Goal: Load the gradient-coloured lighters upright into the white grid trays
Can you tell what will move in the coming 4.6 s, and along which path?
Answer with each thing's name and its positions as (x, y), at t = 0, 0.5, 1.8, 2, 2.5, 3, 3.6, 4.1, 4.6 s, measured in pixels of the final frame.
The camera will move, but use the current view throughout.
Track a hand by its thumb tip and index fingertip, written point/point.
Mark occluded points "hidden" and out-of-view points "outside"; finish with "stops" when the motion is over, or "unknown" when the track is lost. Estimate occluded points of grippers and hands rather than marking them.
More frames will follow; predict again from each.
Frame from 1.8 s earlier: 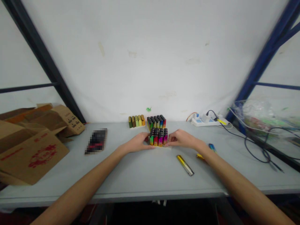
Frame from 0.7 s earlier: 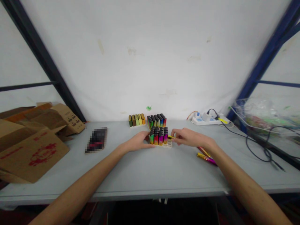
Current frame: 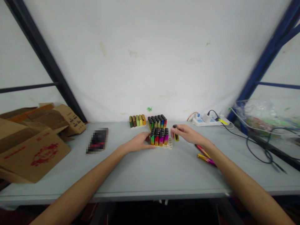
silver-gold gradient lighter: (176, 133) (173, 132) (168, 140) (167, 141) (166, 141) (165, 139) stops
right hand: (171, 129)/(175, 138) (167, 130)/(177, 136) (166, 141)/(170, 144) (164, 140)/(170, 145) (165, 141)/(170, 145) (163, 139)/(170, 144) (163, 140)/(168, 146) (187, 134)/(191, 132) (197, 142)/(195, 140)

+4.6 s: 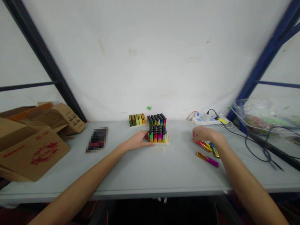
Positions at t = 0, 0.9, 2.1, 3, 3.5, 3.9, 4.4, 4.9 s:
red-gold gradient lighter: (202, 145) (173, 131) (177, 123) (178, 126) (170, 129) (169, 132) stops
right hand: (196, 141)/(194, 139) (171, 127)/(171, 125) (172, 123)/(171, 124) (171, 124)/(178, 131) (168, 126)/(169, 131) (168, 133)/(170, 134) (177, 135)/(175, 135) (200, 156)/(201, 151)

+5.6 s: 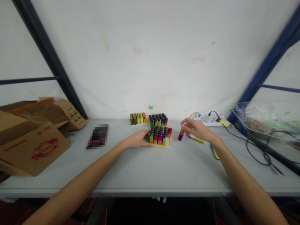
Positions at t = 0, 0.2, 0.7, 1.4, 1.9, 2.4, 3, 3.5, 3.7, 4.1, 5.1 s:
purple-gold gradient lighter: (182, 133) (181, 133) (182, 141) (179, 126) (179, 130) (176, 130) (170, 135) stops
silver-gold gradient lighter: (196, 139) (196, 139) (196, 139) (196, 139) (196, 139) (196, 139) (196, 139) (196, 139) (194, 138) (186, 128) (182, 128)
right hand: (182, 128)/(181, 127) (183, 131)/(180, 133) (182, 143)/(178, 139) (178, 120)/(177, 131) (175, 125)/(179, 134) (172, 124)/(170, 130) (170, 133)/(171, 131) (189, 133)/(190, 130) (191, 138)/(192, 137) (180, 131)/(181, 130) (174, 127)/(180, 134)

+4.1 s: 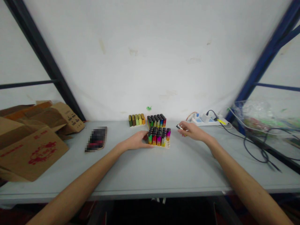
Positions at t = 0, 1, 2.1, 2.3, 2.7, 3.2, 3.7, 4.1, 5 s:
silver-gold gradient lighter: (182, 129) (177, 128) (169, 137) stops
blue-gold gradient lighter: (212, 149) (212, 149) (212, 149) (212, 149) (212, 149) (213, 148) (178, 119) (178, 128) (175, 132)
right hand: (179, 131)/(180, 130) (173, 128)/(179, 134) (168, 136)/(170, 137) (168, 135)/(173, 137) (190, 123)/(196, 129) (205, 145)/(212, 148) (175, 122)/(173, 121) (171, 124)/(177, 132) (169, 129)/(174, 133)

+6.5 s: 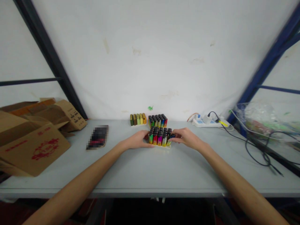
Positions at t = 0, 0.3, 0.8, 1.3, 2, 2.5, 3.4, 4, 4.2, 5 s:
white grid tray of gradient lighters: (159, 138) (160, 138) (159, 137) (160, 138) (160, 135) (160, 130) stops
silver-gold gradient lighter: (164, 141) (164, 141) (164, 141) (164, 141) (165, 137) (165, 132) (164, 132) stops
blue-gold gradient lighter: (170, 139) (171, 138) (170, 139) (169, 139) (169, 135) (168, 131) stops
left hand: (155, 147)/(152, 139) (155, 147)/(152, 139) (155, 147)/(152, 138) (155, 147)/(152, 139) (155, 145)/(152, 133) (158, 140)/(152, 124) (156, 139)/(154, 124) (156, 140)/(153, 121) (156, 140)/(153, 121) (157, 140)/(154, 123)
right hand: (168, 140)/(171, 140) (170, 138)/(173, 138) (169, 140)/(172, 139) (173, 132)/(176, 134) (167, 144)/(170, 121) (165, 139)/(167, 120) stops

